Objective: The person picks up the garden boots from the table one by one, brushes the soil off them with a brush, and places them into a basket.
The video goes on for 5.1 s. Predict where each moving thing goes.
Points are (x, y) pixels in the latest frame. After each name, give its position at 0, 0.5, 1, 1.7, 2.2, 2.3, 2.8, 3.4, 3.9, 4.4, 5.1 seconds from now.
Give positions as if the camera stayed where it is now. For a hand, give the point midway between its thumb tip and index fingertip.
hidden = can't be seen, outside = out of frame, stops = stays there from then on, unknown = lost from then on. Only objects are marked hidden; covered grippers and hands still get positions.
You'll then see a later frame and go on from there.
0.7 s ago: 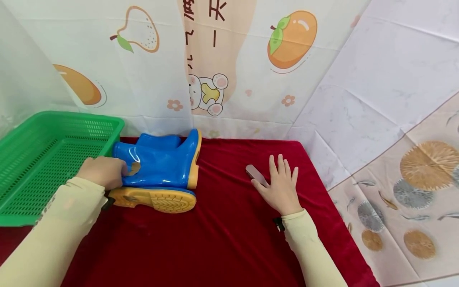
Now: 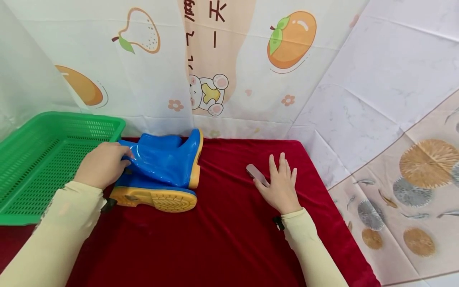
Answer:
blue rubber boot with yellow sole: (164, 162) (180, 146) (191, 149) (192, 149) (194, 147) (196, 146) (212, 155) (210, 158) (209, 157) stops
pink cleaning brush: (260, 177) (260, 177) (260, 177) (260, 177) (260, 177) (260, 177) (260, 177) (263, 180) (263, 160) (251, 147) (225, 149)
left hand: (126, 161) (151, 142) (171, 149) (172, 161) (175, 158) (178, 157) (188, 165) (187, 156) (182, 156) (180, 154) (178, 151)

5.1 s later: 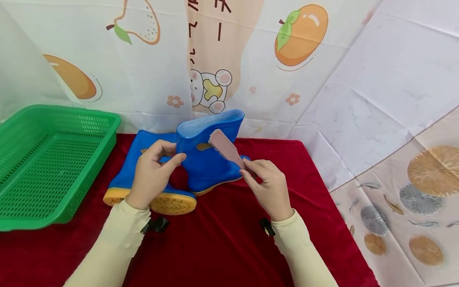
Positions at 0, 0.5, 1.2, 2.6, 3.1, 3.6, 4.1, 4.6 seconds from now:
left hand: (178, 152) (178, 152) (181, 154) (186, 158) (189, 160) (191, 161) (186, 157) (186, 158)

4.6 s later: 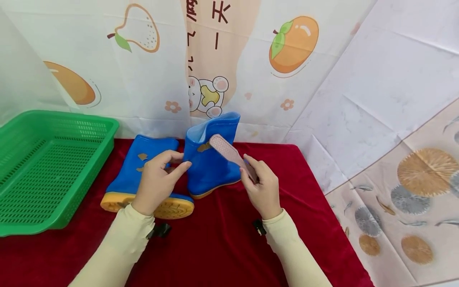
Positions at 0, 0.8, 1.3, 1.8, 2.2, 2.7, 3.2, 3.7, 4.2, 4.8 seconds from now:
pink cleaning brush: (231, 154) (225, 159) (225, 159) (222, 158) (224, 157) (220, 156) (225, 158) stops
right hand: (240, 164) (232, 169) (234, 171) (230, 170) (233, 168) (227, 169) (233, 169) stops

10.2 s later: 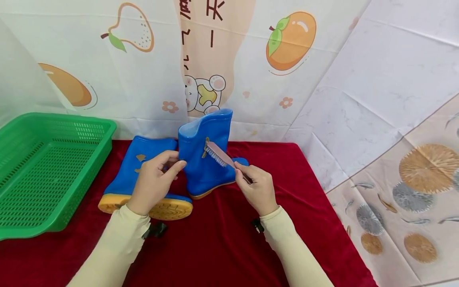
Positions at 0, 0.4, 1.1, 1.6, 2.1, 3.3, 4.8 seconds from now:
pink cleaning brush: (226, 158) (227, 152) (226, 161) (229, 154) (226, 161) (239, 154) (252, 148)
left hand: (181, 161) (184, 163) (179, 160) (181, 160) (179, 158) (179, 160) (185, 150)
right hand: (234, 167) (233, 164) (234, 168) (236, 165) (234, 169) (250, 166) (261, 160)

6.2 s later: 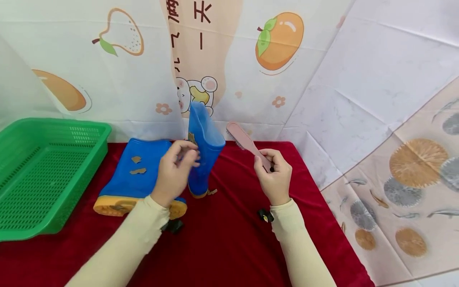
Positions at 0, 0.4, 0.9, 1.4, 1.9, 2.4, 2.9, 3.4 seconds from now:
blue rubber boot with yellow sole: (203, 155) (200, 153) (203, 157) (209, 143) (208, 155) (209, 156) (208, 155) (206, 151)
pink cleaning brush: (248, 145) (247, 146) (249, 144) (265, 143) (270, 136) (251, 140) (243, 143) (244, 140)
left hand: (193, 148) (182, 135) (192, 144) (191, 133) (191, 147) (187, 153) stops
right hand: (257, 156) (256, 157) (259, 155) (269, 149) (274, 149) (256, 153) (248, 156) (250, 155)

